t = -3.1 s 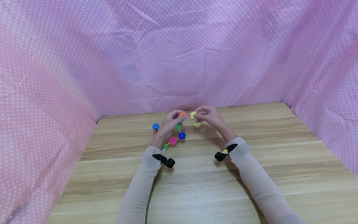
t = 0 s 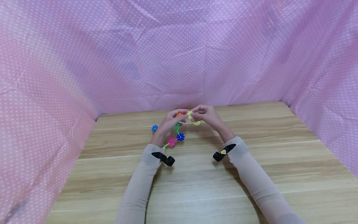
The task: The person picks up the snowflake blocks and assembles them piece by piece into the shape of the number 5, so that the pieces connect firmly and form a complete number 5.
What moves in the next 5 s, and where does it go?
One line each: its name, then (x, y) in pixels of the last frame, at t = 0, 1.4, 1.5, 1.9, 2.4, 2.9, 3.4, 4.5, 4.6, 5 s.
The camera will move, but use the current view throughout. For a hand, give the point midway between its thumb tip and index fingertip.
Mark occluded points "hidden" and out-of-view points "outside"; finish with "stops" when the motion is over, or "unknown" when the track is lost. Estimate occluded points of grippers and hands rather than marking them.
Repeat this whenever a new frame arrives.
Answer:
yellow snowflake block: (197, 123) (196, 123) (197, 124) (198, 125) (197, 124) (194, 116) (195, 111) (193, 111) stops
right hand: (190, 114) (195, 124) (196, 125) (198, 126) (196, 123) (194, 115) (196, 110) (194, 111) stops

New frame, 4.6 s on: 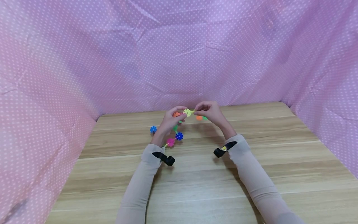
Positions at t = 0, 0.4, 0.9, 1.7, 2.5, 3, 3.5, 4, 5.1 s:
multicolored snowflake block chain: (178, 135) (178, 136) (178, 137) (178, 138) (181, 141) (181, 141) (180, 142) (182, 142) (183, 139)

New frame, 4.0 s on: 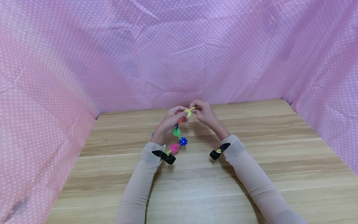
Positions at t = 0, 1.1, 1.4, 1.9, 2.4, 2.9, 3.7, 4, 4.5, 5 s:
yellow snowflake block: (189, 113) (185, 109) (183, 108) (184, 110) (184, 110) (180, 110) stops
left hand: (187, 112) (184, 108) (181, 106) (183, 108) stops
right hand: (191, 110) (189, 107) (188, 108) (189, 110) (189, 110) (197, 109) (204, 115) stops

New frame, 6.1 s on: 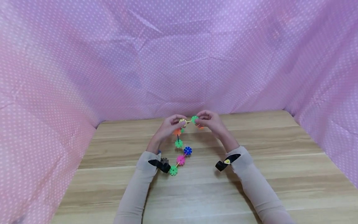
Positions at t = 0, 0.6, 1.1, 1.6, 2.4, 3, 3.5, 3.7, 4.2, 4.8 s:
right hand: (195, 119) (194, 119) (194, 119) (195, 121) (194, 122) (193, 122) (198, 118) (202, 120) (201, 127) (202, 129)

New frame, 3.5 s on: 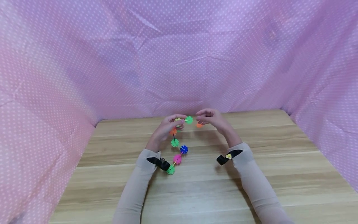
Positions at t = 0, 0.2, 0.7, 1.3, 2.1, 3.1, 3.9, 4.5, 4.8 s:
orange snowflake block: (200, 125) (200, 125) (199, 125) (200, 126) (201, 131) (194, 117) (192, 117) (190, 119) (189, 120)
right hand: (197, 117) (200, 119) (199, 126) (200, 128) (200, 132) (194, 117) (192, 119) (189, 120) (188, 120)

